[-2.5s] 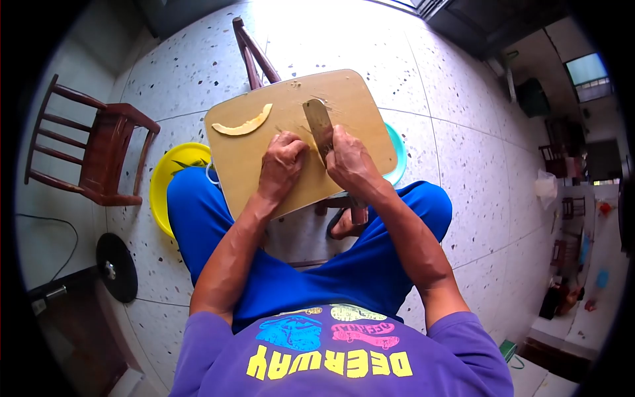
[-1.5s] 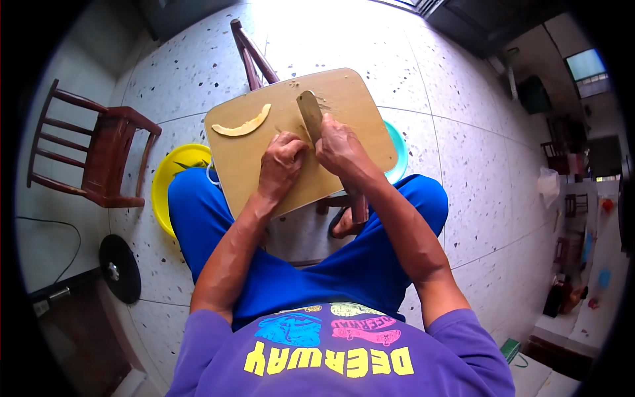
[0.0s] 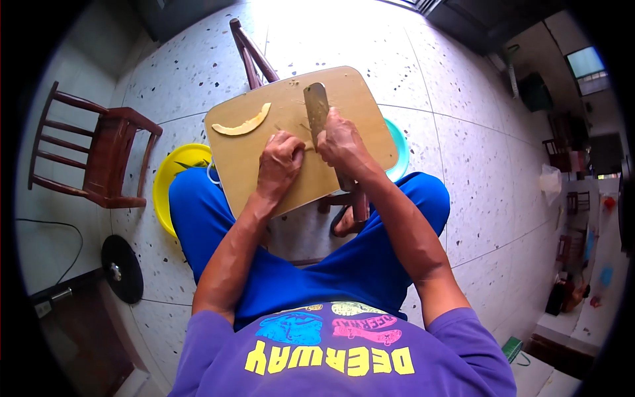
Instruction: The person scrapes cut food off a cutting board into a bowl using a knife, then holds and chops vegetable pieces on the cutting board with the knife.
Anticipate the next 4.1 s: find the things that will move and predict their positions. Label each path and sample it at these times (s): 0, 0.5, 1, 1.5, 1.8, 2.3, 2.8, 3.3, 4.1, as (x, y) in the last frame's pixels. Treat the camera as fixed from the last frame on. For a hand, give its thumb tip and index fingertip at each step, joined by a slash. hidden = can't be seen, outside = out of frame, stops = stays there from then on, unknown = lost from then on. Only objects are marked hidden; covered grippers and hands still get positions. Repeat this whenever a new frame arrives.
metal cleaver: (317, 108) (314, 119) (316, 120) (315, 114) (314, 121) (308, 119) (315, 120) (312, 109) (313, 111)
right hand: (326, 130)/(327, 124) (325, 141)/(327, 133) (327, 144)/(328, 138) (324, 140)/(328, 134) (326, 145)/(327, 137) (321, 140)/(324, 134) (327, 146)/(329, 137) (320, 134)/(326, 128) (319, 139)/(324, 132)

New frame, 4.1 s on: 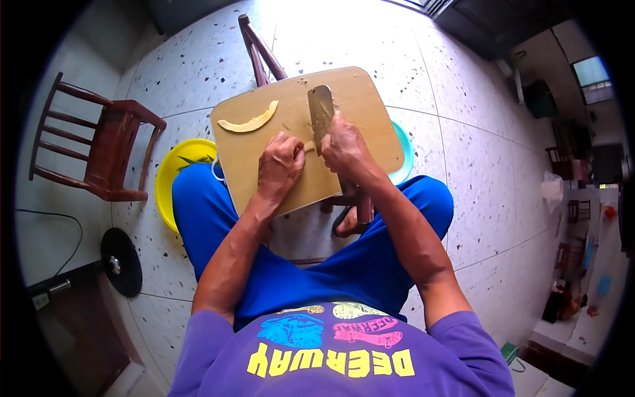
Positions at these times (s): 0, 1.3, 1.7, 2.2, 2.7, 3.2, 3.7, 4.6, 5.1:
metal cleaver: (321, 111) (313, 113) (314, 124) (318, 112) (322, 101) (311, 118) (305, 114) (310, 108) (304, 122)
right hand: (326, 140)/(331, 133) (323, 140)/(328, 132) (328, 151)/(330, 142) (323, 137)/(331, 134) (330, 126)/(333, 120) (325, 143)/(328, 135) (318, 136)/(320, 127) (319, 132)/(324, 125) (320, 145)/(322, 138)

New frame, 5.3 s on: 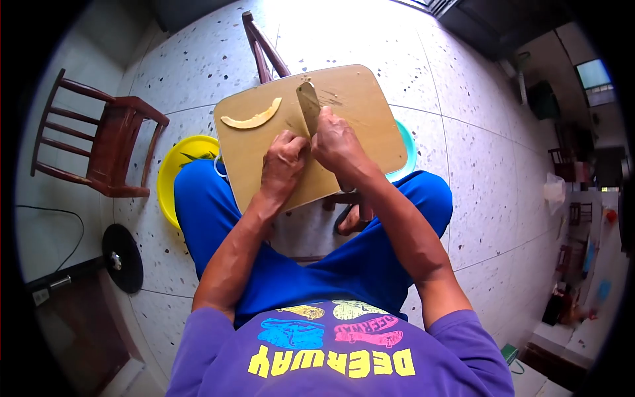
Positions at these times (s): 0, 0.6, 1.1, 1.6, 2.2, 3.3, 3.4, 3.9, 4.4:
metal cleaver: (310, 106) (306, 119) (313, 121) (316, 110) (313, 105) (312, 118) (311, 119) (298, 119) (316, 114)
yellow vegetable piece, chopped into bits: (309, 143) (303, 146) (306, 147) (306, 146) (307, 146) (302, 147) (300, 147) (296, 146) (304, 147)
right hand: (321, 132)/(325, 125) (321, 139)/(323, 131) (327, 145)/(330, 137) (326, 134)/(329, 127) (321, 130)/(327, 123) (326, 143)/(328, 134) (325, 143)/(326, 136) (313, 144)/(315, 137) (325, 140)/(329, 135)

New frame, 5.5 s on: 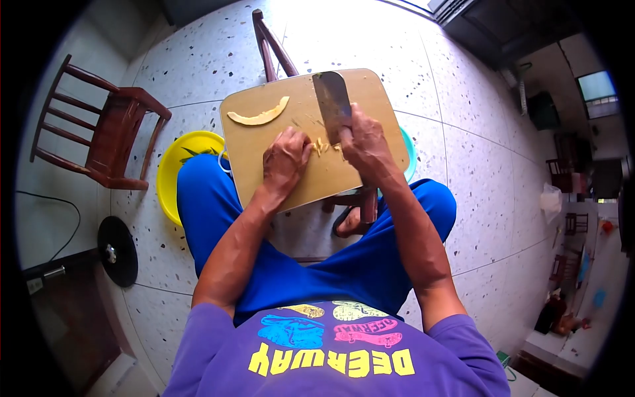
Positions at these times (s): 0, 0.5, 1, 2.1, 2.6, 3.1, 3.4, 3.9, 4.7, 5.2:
metal cleaver: (333, 103) (330, 114) (329, 117) (320, 132) (315, 137) (327, 119) (326, 121) (332, 121) (341, 140) (343, 149)
yellow vegetable piece, chopped into bits: (320, 147) (320, 147) (320, 147) (320, 147) (320, 147) (320, 147) (320, 147) (320, 147) (338, 127) (345, 127)
left hand: (309, 145)/(305, 144) (298, 128)/(295, 128) (302, 122)/(304, 98) (299, 121)/(295, 120) (293, 126)/(291, 124) (305, 117)/(304, 106) (304, 116)/(302, 106) (318, 132)/(310, 124) (334, 149)/(336, 139) (338, 143)/(336, 127)
right hand: (345, 124)/(346, 116) (360, 131)/(353, 125) (358, 129)/(350, 123) (349, 139)/(340, 134) (344, 142)/(337, 137) (358, 128)/(345, 122) (354, 126)/(344, 122) (368, 130)/(366, 125) (354, 142)/(355, 141) (359, 148)/(360, 146)

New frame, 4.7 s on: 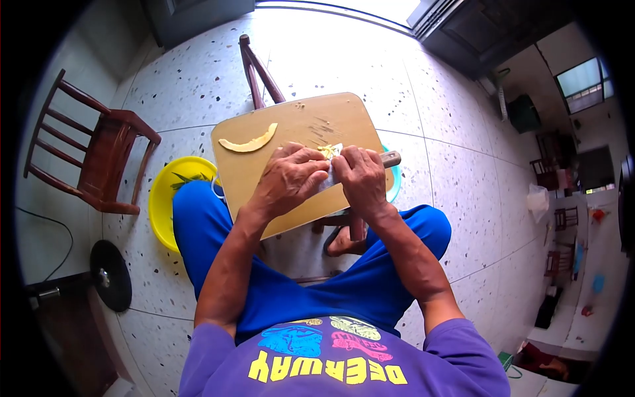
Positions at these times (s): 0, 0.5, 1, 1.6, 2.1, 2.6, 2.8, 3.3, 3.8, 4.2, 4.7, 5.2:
metal cleaver: (327, 165) (330, 173) (342, 135) (331, 137) (328, 141) (312, 149) (304, 159) (386, 144) (410, 137) (378, 134) (332, 140) (316, 137)
curved pale yellow vegetable slice: (252, 145) (252, 145) (253, 144) (253, 145) (252, 145) (251, 145) (255, 147) (262, 146) (259, 143) (299, 167) (300, 181) (293, 181)
yellow vegetable piece, chopped into bits: (325, 153) (331, 152) (316, 163) (316, 163) (316, 163) (326, 155) (330, 152) (362, 175) (388, 194) hidden hidden hidden
left hand: (322, 173)/(323, 163) (325, 167)/(322, 152) (271, 136)/(265, 126) (272, 142)/(264, 128) (272, 144)/(264, 130) (259, 137)/(251, 123) (261, 137)/(255, 124) (265, 143)/(260, 131) (262, 144)/(262, 131) (307, 172)/(313, 166) (306, 182)/(310, 172) (303, 179)/(308, 173)
right hand: (340, 166)/(341, 164) (345, 171)/(346, 170) (357, 155)/(357, 152) (344, 154)/(347, 158) (332, 167)/(339, 161) (322, 163)/(317, 156) (314, 173)/(316, 173) (392, 157)/(390, 156) (412, 153)/(412, 151) (381, 151)/(382, 142) (345, 159)/(344, 156) (331, 153)/(331, 149)

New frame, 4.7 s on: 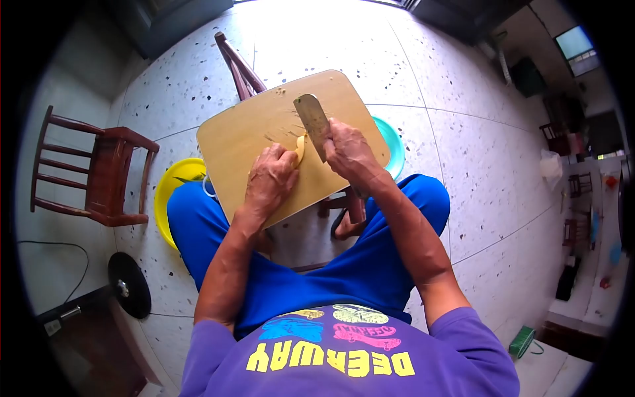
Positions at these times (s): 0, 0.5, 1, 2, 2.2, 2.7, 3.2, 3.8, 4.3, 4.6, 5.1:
metal cleaver: (314, 121) (298, 121) (312, 118) (306, 122) (297, 123) (307, 124) (303, 111) (298, 114) (299, 127) (299, 111) (298, 128)
right hand: (330, 140)/(329, 136) (315, 135)/(315, 131) (324, 134)/(322, 131) (322, 139)/(324, 135) (313, 140)/(314, 136) (319, 140)/(323, 137) (314, 130)/(319, 128) (309, 131)/(313, 128) (316, 144)/(318, 142) (310, 133)/(315, 129) (315, 147)/(317, 142)

